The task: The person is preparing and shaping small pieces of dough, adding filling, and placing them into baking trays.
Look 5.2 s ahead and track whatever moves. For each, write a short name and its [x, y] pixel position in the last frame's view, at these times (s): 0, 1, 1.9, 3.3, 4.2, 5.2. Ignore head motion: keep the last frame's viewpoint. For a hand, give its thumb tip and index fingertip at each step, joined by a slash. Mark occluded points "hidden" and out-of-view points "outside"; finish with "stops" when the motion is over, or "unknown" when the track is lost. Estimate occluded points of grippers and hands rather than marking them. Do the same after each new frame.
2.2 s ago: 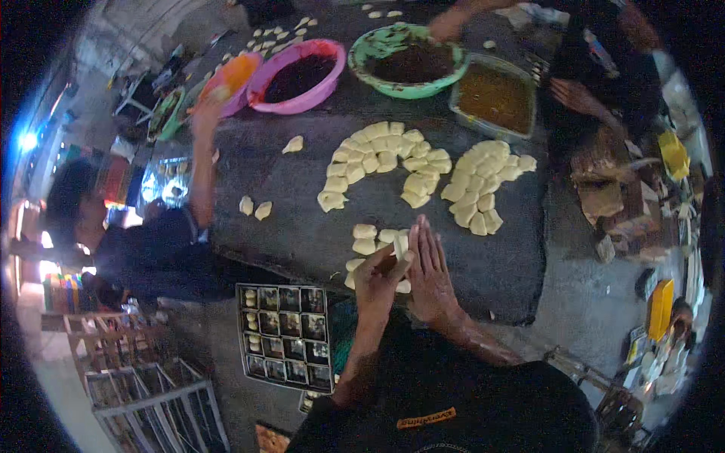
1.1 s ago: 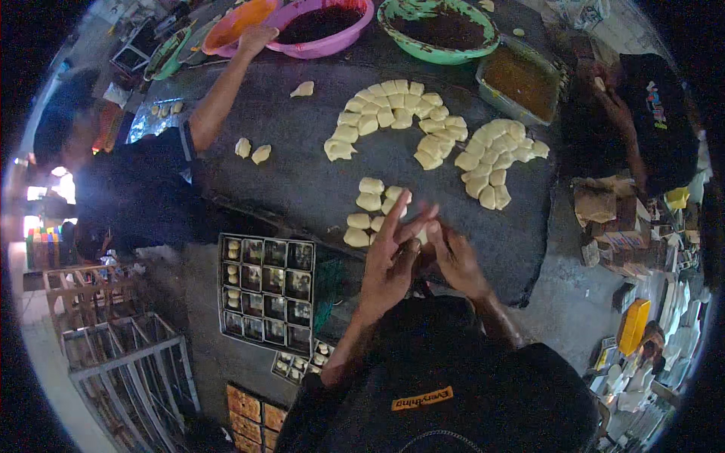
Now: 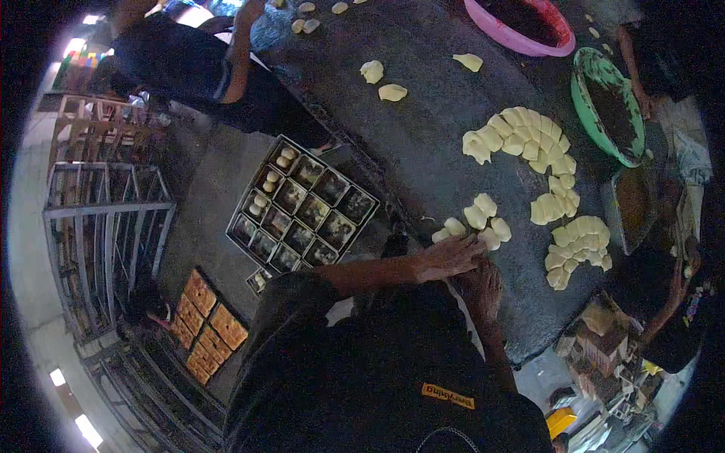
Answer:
filled dough bun: hidden [366, 210] [351, 207] stops
pair of dough buns: [480, 211] [480, 211] [480, 211] [300, 194] [331, 188] [331, 188]
pair of dough buns: [495, 233] [495, 233] [495, 233] [495, 233] [376, 241] hidden
left hand: [463, 270]/[478, 260] [343, 238]/[335, 237] [433, 251]/[442, 217] [290, 237]/[285, 226] [312, 293]/[311, 291] [322, 210]/[321, 199]
right hand: [466, 280]/[479, 260] [352, 213]/[354, 208] [485, 248]/[520, 224] [290, 210]/[291, 190] [382, 239]/[383, 231] [506, 191]/[509, 184]

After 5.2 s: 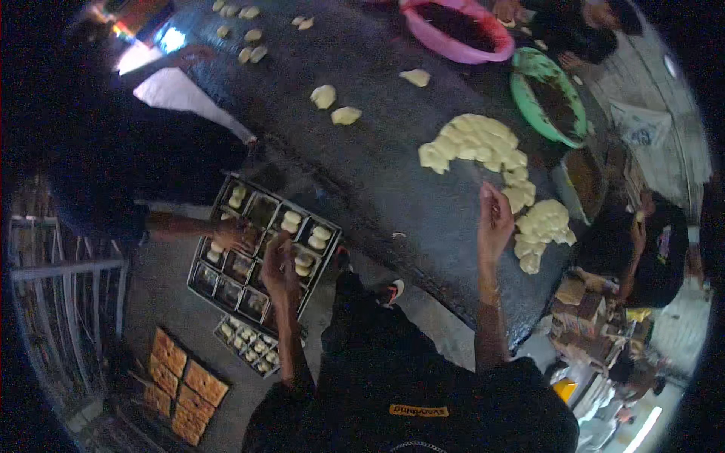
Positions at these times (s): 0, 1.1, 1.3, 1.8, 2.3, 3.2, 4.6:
dough piece with long tail: hidden hidden [531, 274] [461, 252] stops
small dough piece: hidden hidden [259, 140] hidden hidden [368, 127] [368, 127]
left hand: [292, 248]/[289, 237] [247, 188]/[247, 183] [251, 146]/[249, 136] [360, 160]/[369, 135] [426, 179]/[429, 162] [369, 152]/[367, 138] [408, 153]/[402, 134]
right hand: [471, 199]/[472, 192] [341, 256]/[329, 237] [518, 277]/[517, 253] [498, 221]/[507, 205] [448, 177]/[460, 172] [596, 202]/[598, 197] [472, 131]/[473, 119]

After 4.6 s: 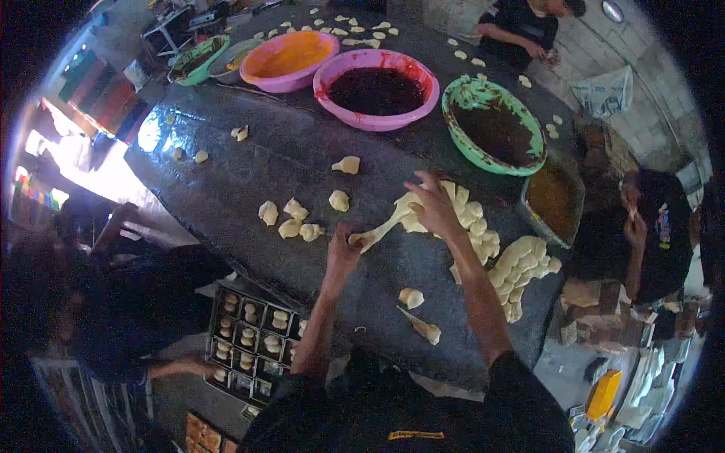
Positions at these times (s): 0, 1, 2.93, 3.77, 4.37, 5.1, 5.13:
oblong dough piece: [365, 239] [321, 266] stops
flat dough piece: hidden [376, 251] [345, 286] stops
long dough piece: hidden [395, 92] [363, 161] stops
stretchy dough piece: hidden hidden hidden [384, 237] [323, 242] [358, 268] [359, 270]
left hand: [361, 241]/[352, 224] [372, 251]/[374, 247] [131, 181]/[115, 175] [376, 248]/[374, 233] [317, 243]/[302, 232] [339, 277]/[335, 256] [341, 280]/[337, 259]
right hand: [415, 203]/[413, 190] [399, 95]/[381, 79] [417, 219]/[416, 201] [469, 134]/[454, 103] [428, 224]/[425, 220] [397, 261]/[391, 251] [399, 263]/[394, 248]

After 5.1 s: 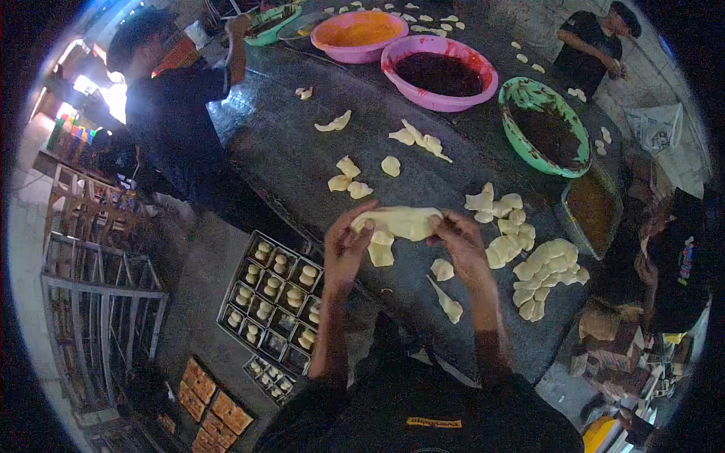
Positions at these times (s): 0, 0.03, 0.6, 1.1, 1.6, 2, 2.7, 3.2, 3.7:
stretchy dough piece: [397, 222] [397, 223] [379, 247] [332, 161] [375, 152] stops
stretchy dough piece: hidden hidden hidden hidden hidden [592, 160] [428, 162] stops
stretchy dough piece: hidden hidden hidden hidden hidden [465, 208] [383, 225] [397, 208] [408, 194]
left hand: [378, 222]/[377, 203] [379, 224]/[378, 206] [377, 239]/[373, 234] [355, 159]/[332, 141] [483, 214]/[477, 192] [448, 211]/[449, 201] [363, 223]/[362, 211] [315, 175]/[302, 163] [486, 209]/[490, 189]
right hand: [435, 222]/[430, 214] [436, 223]/[433, 211] [428, 287]/[425, 269] [440, 231]/[443, 210] [483, 200]/[493, 195] [610, 161]/[599, 120] [428, 238]/[421, 227] [406, 194]/[403, 178] [508, 204]/[515, 194]

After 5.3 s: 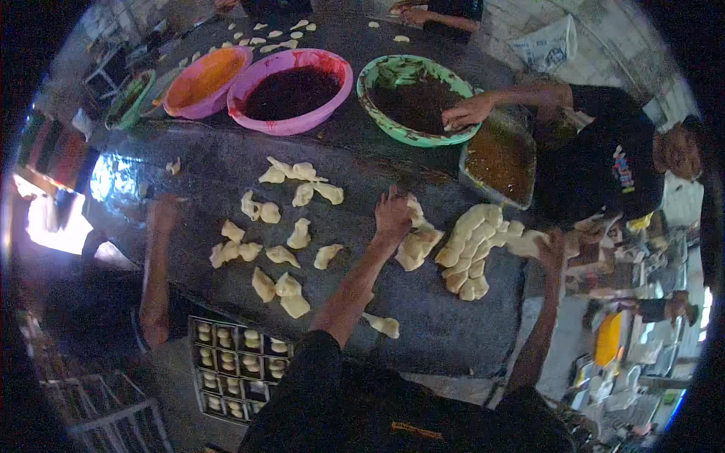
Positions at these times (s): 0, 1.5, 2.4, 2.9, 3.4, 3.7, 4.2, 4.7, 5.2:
small dough piece: hidden hidden [421, 230] [434, 192] [395, 181] stops
dough lump: [417, 249] [417, 249] [417, 249] [417, 249] [390, 256] [294, 267] [288, 292] hidden hidden
left hand: [412, 214]/[414, 198] [327, 233]/[318, 207] [352, 222]/[351, 204] [416, 260]/[400, 228] [386, 256]/[379, 241] [287, 266]/[287, 255] [258, 301]/[249, 285] [195, 221]/[177, 212] [436, 252]/[448, 239]
right hand: [543, 240]/[545, 234] [422, 209]/[430, 198] [421, 234]/[428, 224] [433, 204]/[437, 193] [408, 258]/[403, 235] [459, 255]/[454, 237] [327, 287]/[319, 260] [357, 289]/[352, 269] [448, 272]/[458, 263]

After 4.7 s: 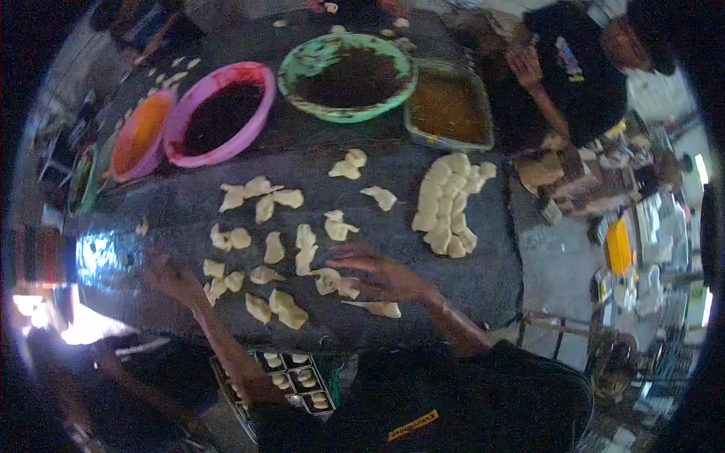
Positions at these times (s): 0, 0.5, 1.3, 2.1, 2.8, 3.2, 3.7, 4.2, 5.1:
dough lump: [459, 242] [450, 245] [521, 328] [305, 364] [222, 356] [149, 279] hidden hidden hidden
cluster of cut dough: [450, 200] [450, 200] [450, 200] [450, 200] [450, 200] [450, 200] [450, 200] [459, 209] [464, 205]
left hand: [183, 259]/[165, 257] [422, 218]/[430, 202] [504, 268]/[498, 250] [277, 346]/[288, 312] [225, 342]/[225, 333] [152, 282]/[134, 284] [315, 230]/[295, 211] [378, 289]/[368, 275] [479, 287]/[498, 271]
right hand: [350, 280]/[339, 261] [442, 233]/[451, 221] [526, 314]/[521, 300] [407, 275]/[411, 244] [459, 193]/[424, 134] [355, 234]/[353, 207] [476, 207]/[476, 215] [479, 234]/[473, 230] [526, 266]/[523, 258]

